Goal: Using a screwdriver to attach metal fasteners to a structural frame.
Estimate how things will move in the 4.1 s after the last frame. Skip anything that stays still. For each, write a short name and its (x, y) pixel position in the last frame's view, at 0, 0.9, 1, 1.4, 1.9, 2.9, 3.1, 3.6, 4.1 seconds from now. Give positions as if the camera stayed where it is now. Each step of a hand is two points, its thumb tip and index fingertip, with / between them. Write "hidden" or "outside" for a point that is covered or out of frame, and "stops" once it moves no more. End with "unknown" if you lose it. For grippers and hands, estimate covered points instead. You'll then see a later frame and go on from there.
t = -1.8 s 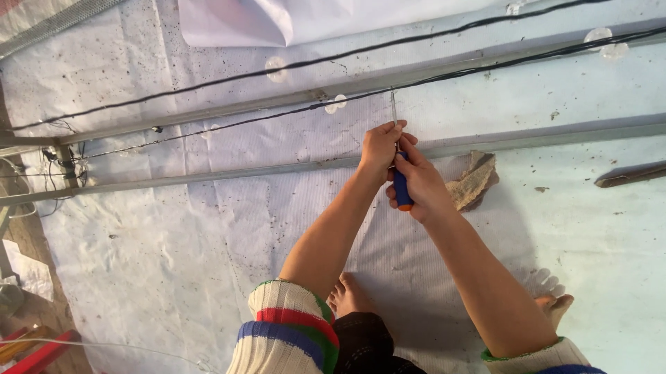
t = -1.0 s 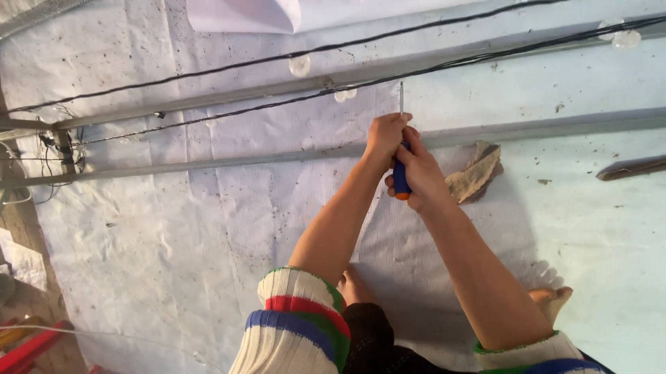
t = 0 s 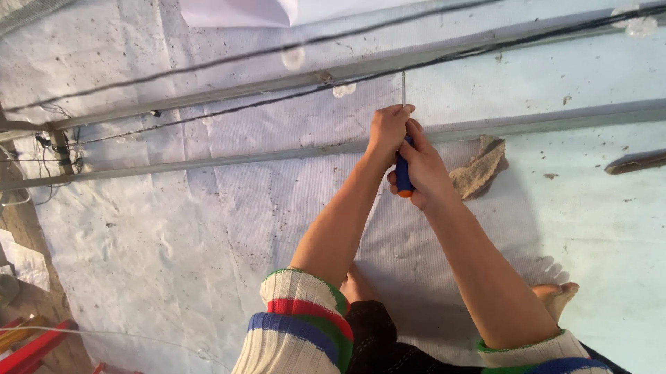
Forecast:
left hand: (405, 110)/(414, 110) (406, 111)/(414, 123) (406, 109)/(416, 116) (406, 103)/(415, 107) (408, 103)/(418, 107) (409, 98)/(420, 105) stops
right hand: (404, 143)/(401, 120) (404, 140)/(401, 119) (405, 139)/(402, 118) (404, 136)/(401, 115) (407, 137)/(404, 113) (411, 131)/(407, 107) stops

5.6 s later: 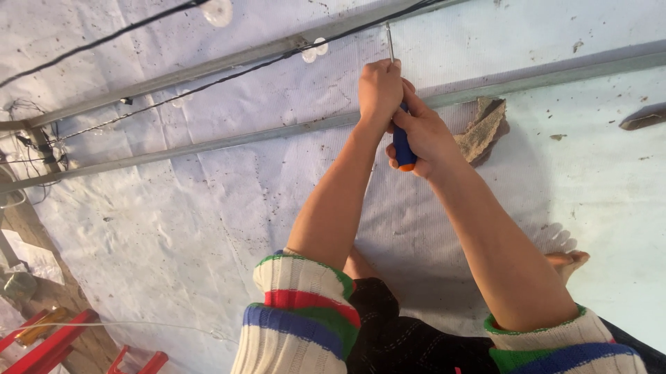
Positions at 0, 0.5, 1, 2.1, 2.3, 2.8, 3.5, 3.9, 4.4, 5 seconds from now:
left hand: (392, 65)/(402, 84) (393, 64)/(400, 74) (392, 65)/(401, 79) (391, 66)/(400, 77) (392, 64)/(400, 68) (394, 63)/(404, 71) (395, 60)/(403, 67) (400, 60)/(408, 62) (398, 55)/(407, 71) (402, 58)/(412, 73)

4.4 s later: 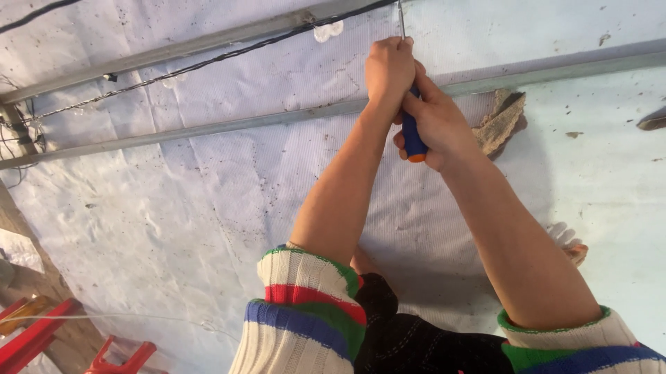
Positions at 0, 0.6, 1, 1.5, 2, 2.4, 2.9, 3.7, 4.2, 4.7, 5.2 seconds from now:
screwdriver with blue and orange handle: (410, 102) (415, 103) (416, 102) (416, 101) (417, 95) (416, 96) (417, 98) (413, 91) stops
left hand: (404, 41)/(413, 60) (408, 45)/(418, 62) (409, 40)/(420, 56) (407, 35)/(420, 56) (409, 33)/(420, 51) (408, 33)/(421, 48) (410, 33)/(423, 50) (405, 30)/(415, 49) (402, 26)/(415, 43) (405, 25)/(419, 44) (406, 24)/(420, 32)
right hand: (404, 91)/(404, 60) (410, 95)/(410, 62) (411, 91)/(410, 58) (408, 92)/(406, 64) (412, 89)/(410, 58) (413, 90)/(412, 54) (409, 89)/(411, 57) (407, 78)/(407, 48) (408, 82)/(407, 53) stops

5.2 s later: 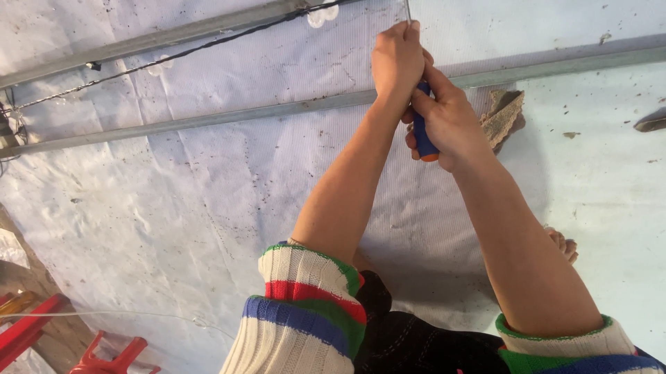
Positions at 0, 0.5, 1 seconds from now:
left hand: (411, 27)/(425, 36) (411, 28)/(424, 45) (413, 31)/(427, 52)

